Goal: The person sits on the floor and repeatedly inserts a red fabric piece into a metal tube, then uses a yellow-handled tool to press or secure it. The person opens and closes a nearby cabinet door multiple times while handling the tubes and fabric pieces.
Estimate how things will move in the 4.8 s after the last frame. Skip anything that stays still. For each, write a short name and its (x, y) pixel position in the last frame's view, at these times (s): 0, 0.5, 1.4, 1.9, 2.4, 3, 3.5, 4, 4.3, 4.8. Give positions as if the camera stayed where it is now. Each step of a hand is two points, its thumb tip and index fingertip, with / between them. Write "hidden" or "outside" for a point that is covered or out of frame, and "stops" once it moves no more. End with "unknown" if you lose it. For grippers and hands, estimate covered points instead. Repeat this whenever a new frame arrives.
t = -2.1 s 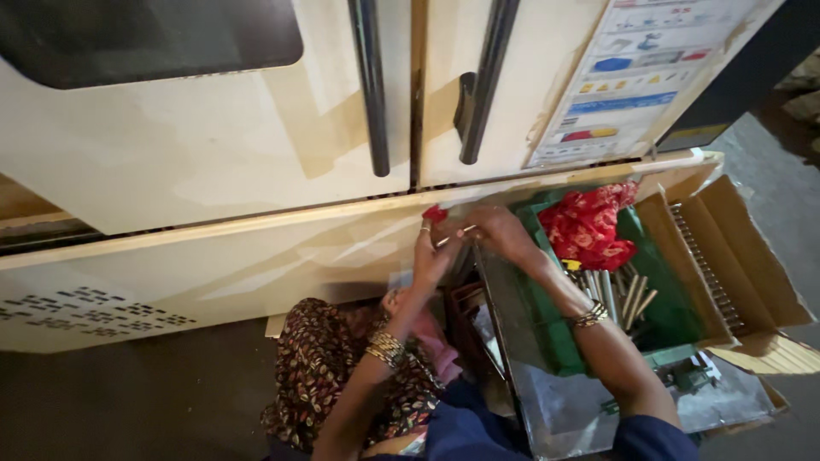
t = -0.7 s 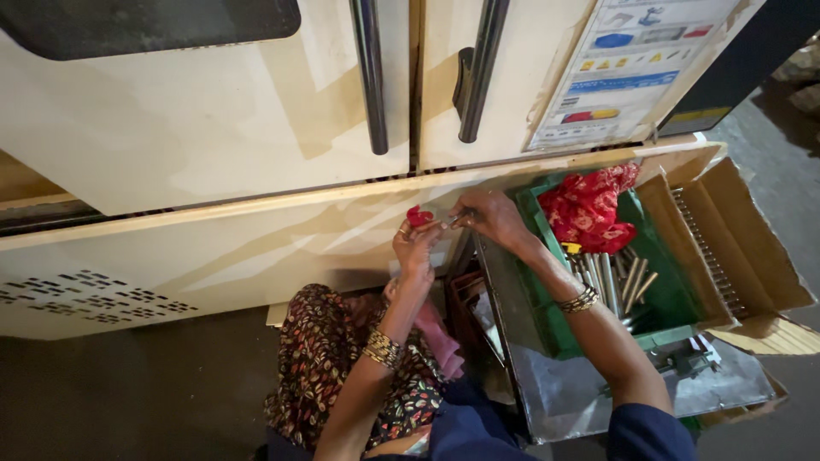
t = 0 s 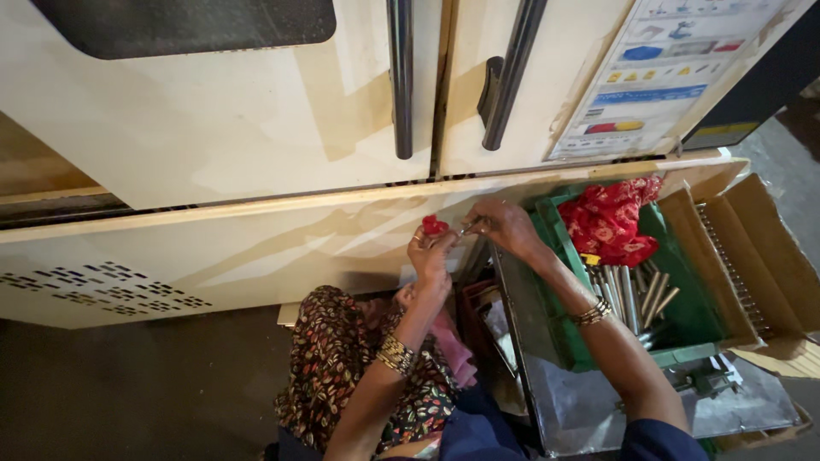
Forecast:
shiny metal tube: (464, 230) (505, 195) (451, 234) (469, 234) (473, 218) (474, 215) (492, 200) (474, 209) (476, 205) (480, 204)
left hand: (457, 219)/(444, 210) (448, 223)/(426, 197) (453, 208)/(419, 185) (476, 225)/(446, 197) (472, 220)/(439, 198) (474, 212)/(444, 179) (466, 216)/(433, 183) (470, 216)/(441, 191) (467, 214)/(442, 197) (468, 219)/(452, 197)
right hand: (466, 230)/(466, 216) (512, 195)/(503, 182) (472, 220)/(468, 213) (483, 203)/(473, 212) (486, 193)/(471, 200) (489, 189)/(476, 196) (516, 173)/(504, 177) (472, 208)/(464, 213) (476, 203)/(464, 201) (484, 195)/(472, 197)

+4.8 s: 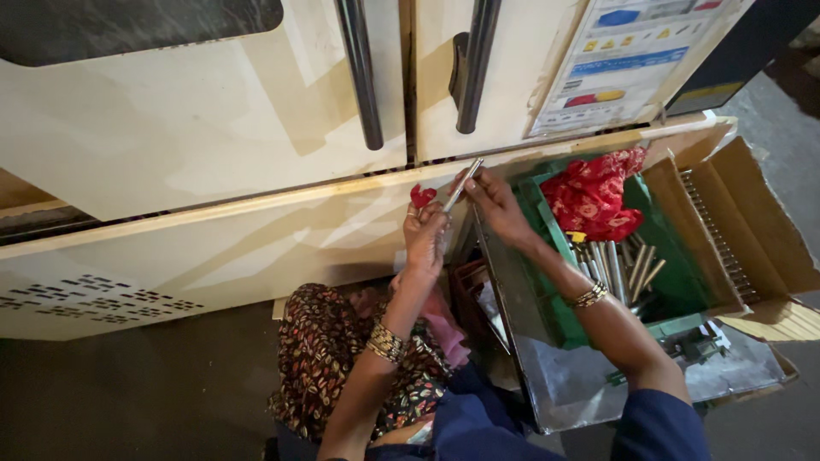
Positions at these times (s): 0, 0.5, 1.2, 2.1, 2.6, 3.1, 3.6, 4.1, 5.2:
shiny metal tube: (461, 187) (507, 149) (470, 176) (463, 197) (449, 215) (452, 213) (465, 179) (501, 165) (599, 306)
left hand: (450, 203)/(432, 181) (443, 199)/(429, 179) (450, 191)/(437, 174) (441, 182)/(434, 165) (437, 186)/(429, 166) (439, 185)/(434, 172) (443, 195)/(435, 168) (455, 209)/(433, 187) (421, 194)/(415, 188)
right hand: (465, 177)/(453, 180) (517, 135)/(507, 129) (482, 169)/(472, 163) (472, 202)/(461, 184) (474, 217)/(446, 200) (471, 209)/(450, 196) (476, 171)/(466, 165) (498, 160)/(495, 150) (481, 171)/(474, 154)

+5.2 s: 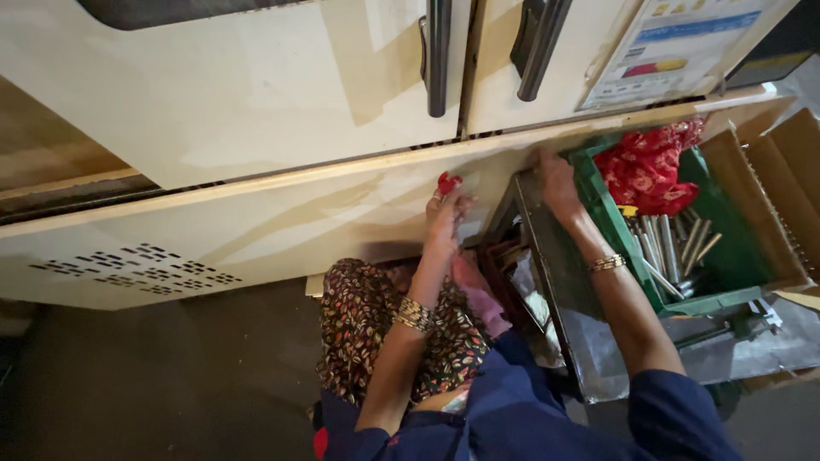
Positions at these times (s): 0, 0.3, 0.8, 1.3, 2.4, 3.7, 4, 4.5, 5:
shiny metal tube: hidden hidden (514, 188) (512, 193) (513, 188) (503, 178) (500, 179) (491, 174) (493, 172)
small yellow-handled tool: (628, 210) (628, 210) (628, 210) hidden (580, 211) (544, 184) (530, 186) (543, 185) (539, 171)
left hand: (473, 165)/(464, 161) (482, 178)/(464, 160) (513, 174)/(529, 181) (513, 198)/(514, 178) (505, 193)/(511, 161) (497, 187)/(494, 167) (494, 184)/(491, 164) (488, 183)/(486, 165) (487, 179)/(480, 163)
right hand: (532, 144)/(525, 127) (534, 143)/(526, 118) (522, 183)/(528, 168) (622, 199)/(623, 188) (595, 204)/(596, 201) (564, 186)/(560, 169) (550, 189)/(545, 173) (556, 183)/(553, 168) (562, 179)/(556, 160)

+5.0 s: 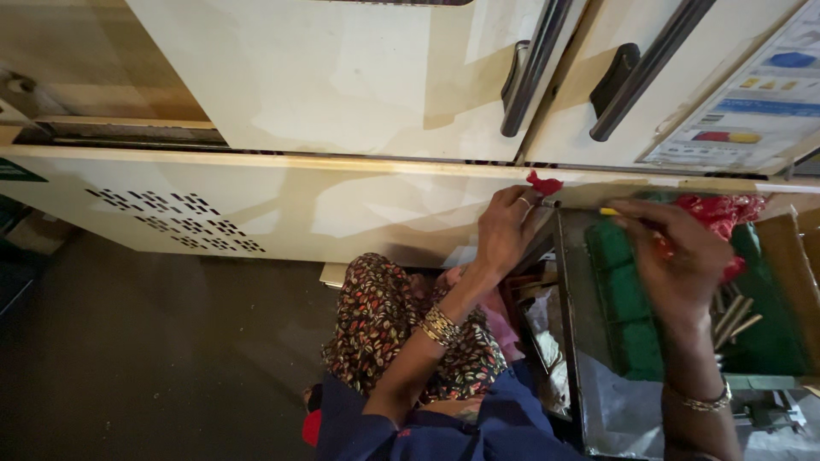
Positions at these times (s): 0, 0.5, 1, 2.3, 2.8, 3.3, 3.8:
shiny metal tube: (550, 204) (548, 204) (534, 195) (529, 191) (506, 179) (478, 183) (523, 314)
small yellow-handled tool: (610, 211) (600, 206) (746, 230) (722, 277) (720, 279) hidden hidden
left hand: (542, 208)/(539, 192) (537, 210)/(535, 193) (526, 203)/(519, 188) (525, 200)/(515, 179) (503, 188)/(491, 168) (485, 181)/(471, 167) (540, 363)/(533, 346)
right hand: (628, 225)/(629, 205) (612, 210)/(612, 195) (745, 244)/(750, 237) (716, 270)/(724, 269) (710, 271)/(719, 267) (716, 266)/(722, 257) (714, 270)/(726, 265)

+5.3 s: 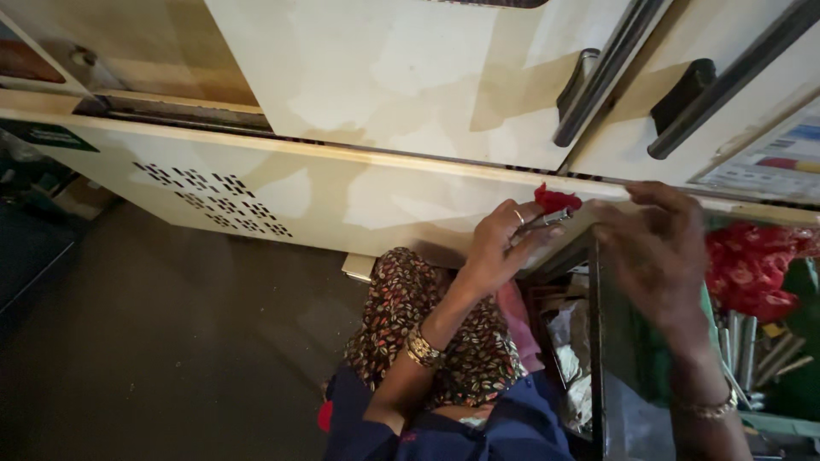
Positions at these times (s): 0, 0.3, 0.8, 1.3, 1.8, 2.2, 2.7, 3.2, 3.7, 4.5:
shiny metal tube: (543, 222) (545, 220) (599, 238) (646, 302) (656, 346) (652, 355) (650, 350) (647, 346) stops
left hand: (555, 234)/(557, 203) (547, 232)/(554, 203) (599, 255)/(583, 211) (631, 312)/(639, 282) (627, 363)/(641, 315) (630, 375)/(642, 339) (627, 370)/(641, 333) (619, 357)/(629, 316) (621, 359)/(632, 301) (620, 354)/(628, 296)
right hand: (598, 237)/(605, 214) (587, 229)/(580, 207) (610, 250)/(621, 228) (641, 307)/(644, 301) (652, 356)/(660, 341) (649, 363)/(657, 348) (645, 359)/(651, 341) (645, 354)/(647, 336) (646, 349)/(644, 330) (641, 348)/(638, 329)

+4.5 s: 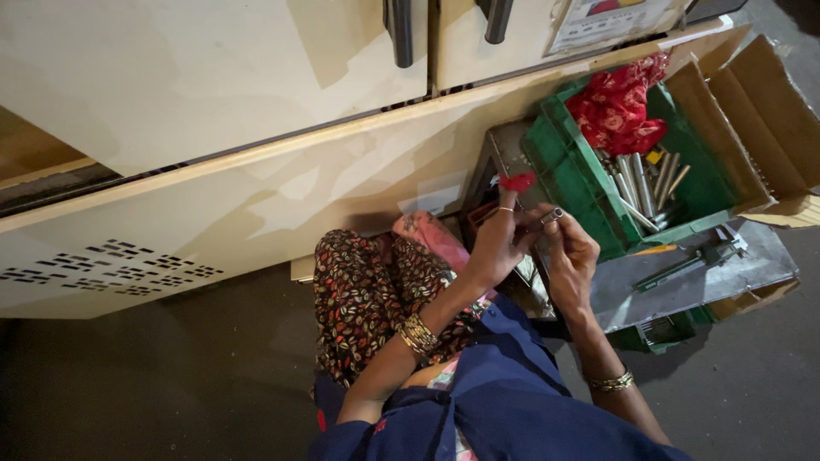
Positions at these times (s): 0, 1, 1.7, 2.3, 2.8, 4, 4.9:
shiny metal tube: (550, 216) (546, 214) (539, 211) (547, 173) (554, 142) (706, 88) (708, 89)
left hand: (537, 236)/(522, 182) (538, 232)/(520, 186) (530, 226)/(511, 181) (499, 187)/(492, 187) (422, 30)/(362, 12) outside outside
right hand: (548, 222)/(541, 207) (547, 219)/(552, 202) (545, 212)/(540, 199) (669, 150)/(683, 126) (557, 153)/(560, 140) (689, 81)/(719, 83) (692, 79)/(720, 75)

